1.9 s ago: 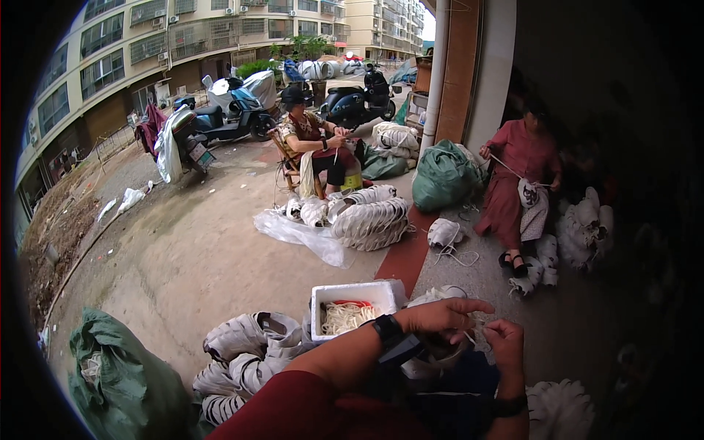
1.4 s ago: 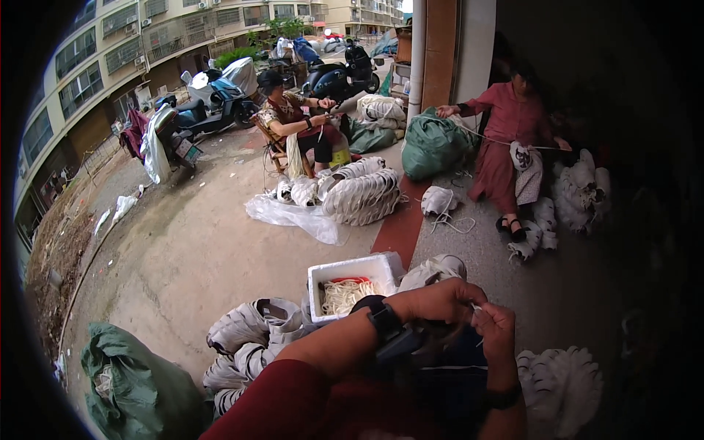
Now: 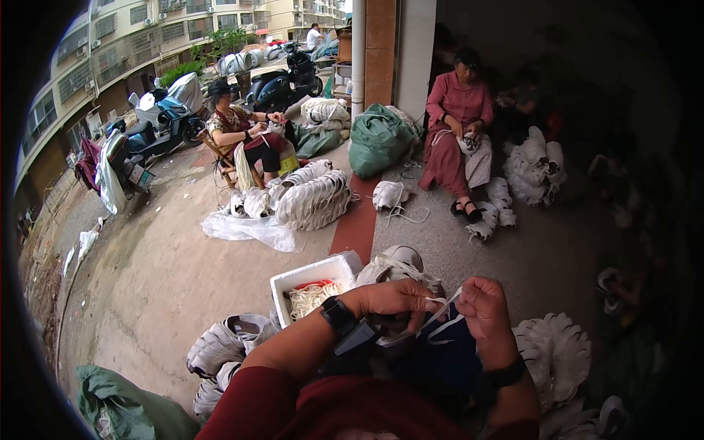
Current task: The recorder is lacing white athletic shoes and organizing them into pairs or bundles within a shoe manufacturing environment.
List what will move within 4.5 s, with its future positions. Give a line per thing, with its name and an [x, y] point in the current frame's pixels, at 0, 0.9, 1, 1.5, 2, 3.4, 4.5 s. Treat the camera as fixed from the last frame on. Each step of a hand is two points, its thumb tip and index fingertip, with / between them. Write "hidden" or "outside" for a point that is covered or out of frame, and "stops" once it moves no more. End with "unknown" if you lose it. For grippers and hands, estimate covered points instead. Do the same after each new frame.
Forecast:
white shoelace: [442, 308] [423, 309] [425, 309] [417, 308] [412, 308] [426, 299] hidden
stack of laced white shoe uppers: [394, 284] [430, 306] [432, 304] [428, 303] [424, 304] [430, 311] hidden
stack of laced white shoe uppers: hidden [495, 423] [495, 423] [495, 423] [491, 427] [510, 398] [461, 310]
left hand: [435, 301]/[440, 313] [411, 285]/[399, 297] [412, 283]/[398, 296] [408, 280]/[394, 293] [405, 280]/[388, 292] [419, 283]/[404, 298] [384, 300]/[396, 283]
right hand: [464, 287]/[466, 299] outside outside outside outside [514, 413]/[516, 403] [434, 369]/[439, 331]

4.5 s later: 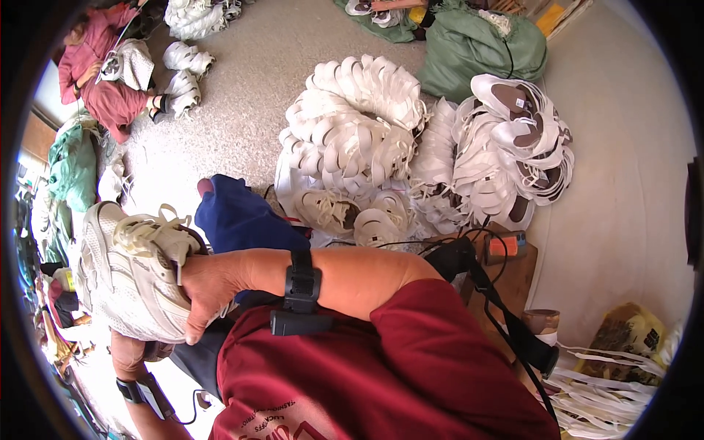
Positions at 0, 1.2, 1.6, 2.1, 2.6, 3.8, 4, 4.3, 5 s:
white shoelace: hidden [160, 322] [160, 330] [169, 320] [210, 265] [216, 272] [216, 272] [216, 276] [215, 282]
stack of laced white shoe uppers: hidden [116, 286] [128, 268] [131, 265] [135, 263] [138, 257] stops
stack of laced white shoe uppers: [137, 273] [181, 246] [196, 242] stops
left hand: [142, 314]/[131, 290] [156, 310]/[167, 292] [150, 308]/[157, 295] [156, 313]/[156, 312] [165, 308]/[163, 321] [154, 308]/[159, 324] [153, 305]/[159, 322] [151, 308]/[158, 326] [146, 305]/[152, 322]
right hand: [195, 342]/[158, 307] [178, 313]/[162, 304] [165, 311]/[174, 309] [141, 252]/[155, 261] [379, 267]/[381, 268] [384, 254]/[389, 252] [380, 255]/[386, 252] [374, 265]/[377, 260] [373, 253]/[384, 244]

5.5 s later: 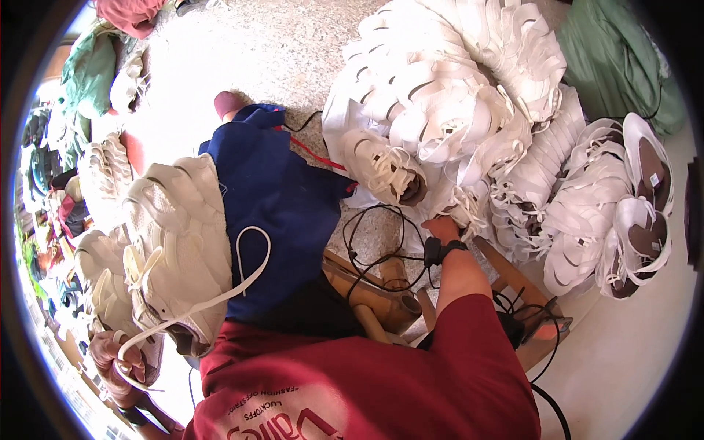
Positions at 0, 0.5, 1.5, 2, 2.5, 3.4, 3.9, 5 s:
white shoelace: [204, 306] [167, 323] hidden hidden hidden [120, 351] [122, 382] [121, 367]
stack of laced white shoe uppers: [107, 284] [98, 312] [110, 310] [112, 301] [113, 329] [106, 339] [103, 365] [89, 358]
stack of laced white shoe uppers: [178, 253] [178, 253] [178, 253] [178, 253] [178, 253] [178, 253] [193, 271] [168, 357]
stack of laced white shoe uppers: [460, 200] [450, 219] [112, 374] [129, 350] [140, 341] [124, 398] [124, 302] [137, 361]
left hand: [122, 362]/[134, 361] [150, 356]/[155, 352] [163, 330]/[167, 316] [180, 336]/[169, 298] [182, 377]/[163, 337] [110, 350]/[127, 350] [109, 384]/[134, 382] [128, 393]/[144, 385]
right hand: [423, 226]/[432, 227] [457, 189]/[455, 188] [216, 426]/[164, 370] [207, 401]/[142, 334] [226, 412]/[194, 321] outside/[141, 393] [184, 342]/[168, 311] [398, 175]/[410, 173]

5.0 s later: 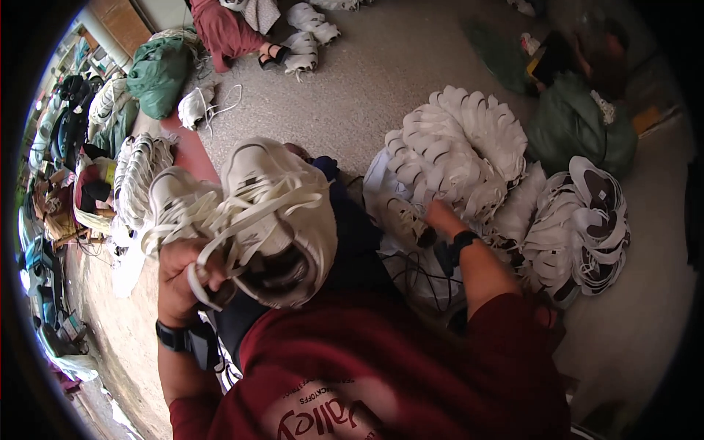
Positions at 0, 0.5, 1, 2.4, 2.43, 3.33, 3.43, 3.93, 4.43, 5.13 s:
white shoelace: [220, 239] [248, 244] [229, 236] [190, 215] [178, 217] [166, 301] [165, 298] [158, 268] [180, 288] [201, 243]
stack of laced white shoe uppers: [178, 214] [184, 203] [181, 209] [189, 220] [188, 220] [168, 223] [166, 220] [151, 249] [188, 234] [188, 234]
stack of laced white shoe uppers: [295, 236] [294, 218] [295, 205] [238, 280] [238, 280] hidden hidden hidden hidden hidden
stack of laced white shoe uppers: [275, 220] [265, 228] [269, 219] [255, 258] [255, 258] hidden hidden hidden hidden hidden
stack of laced white shoe uppers: [405, 222] [401, 225] [393, 222] [283, 220] [284, 219] [302, 195] stops
left hand: [206, 267]/[217, 282] [173, 269]/[185, 296] [201, 256]/[201, 285] [197, 210]/[212, 219] [187, 205]/[201, 216] [186, 271]/[209, 268] [148, 271]/[172, 277] [98, 324]/[136, 347] [143, 286]/[157, 289] [183, 255]/[183, 228]
right hand: [419, 214]/[426, 215] [422, 253]/[421, 247] [400, 243]/[396, 232] [311, 360]/[313, 312] [309, 358]/[313, 315] [127, 345]/[99, 303] [166, 333]/[142, 290] [199, 291]/[193, 248] [209, 285]/[224, 278] [229, 252]/[227, 251]

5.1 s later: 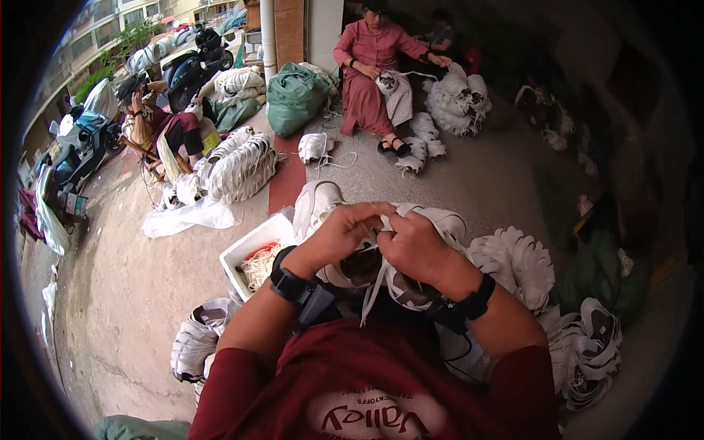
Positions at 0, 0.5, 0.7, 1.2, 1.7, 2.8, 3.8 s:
white shoelace: [385, 229] [385, 247] [395, 246] [395, 247] [417, 267] [378, 231] [379, 241]
left hand: [373, 227]/[389, 213] [379, 238]/[384, 237] [385, 220]/[385, 230] [382, 188]/[386, 201] [382, 171]/[380, 187] [392, 242]/[395, 206] [382, 244]/[379, 235]
right hand: [391, 246]/[393, 244] [397, 250]/[411, 248] [409, 251]/[421, 254] [388, 253]/[391, 271] [463, 273]/[460, 294] [384, 245]/[382, 245] [394, 233]/[390, 227]

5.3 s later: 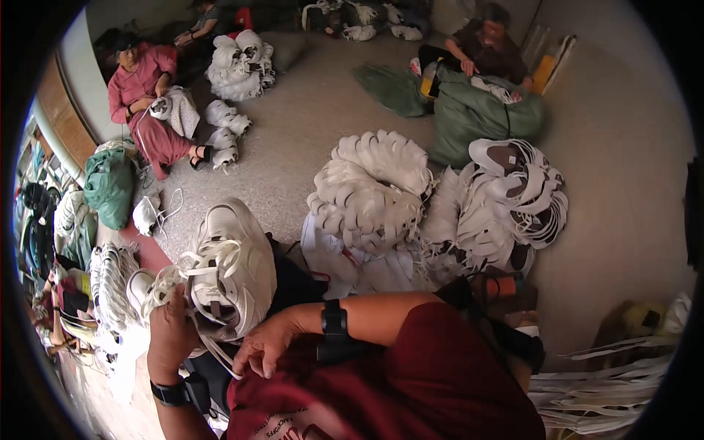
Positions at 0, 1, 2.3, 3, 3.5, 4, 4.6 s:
white shoelace: [215, 346] [383, 183] hidden hidden hidden hidden hidden
stack of laced white shoe uppers: [156, 295] [334, 131] [394, 154] [380, 170] [370, 184] hidden hidden
stack of laced white shoe uppers: [251, 280] [443, 140] hidden hidden hidden hidden hidden
stack of laced white shoe uppers: [240, 275] [435, 142] hidden hidden hidden hidden hidden
stack of laced white shoe uppers: [228, 269] [424, 150] hidden hidden hidden hidden hidden
left hand: [184, 317]/[182, 287] [373, 202]/[396, 171] [222, 224]/[243, 209] [157, 327]/[158, 331] [141, 403]/[130, 392] outside [240, 426]/[238, 425]
right hand: [274, 378]/[247, 379] [367, 194]/[366, 184] [415, 160]/[417, 166] [389, 209]/[397, 191] [397, 191]/[409, 176] [303, 219]/[305, 213] [301, 232]/[306, 229]

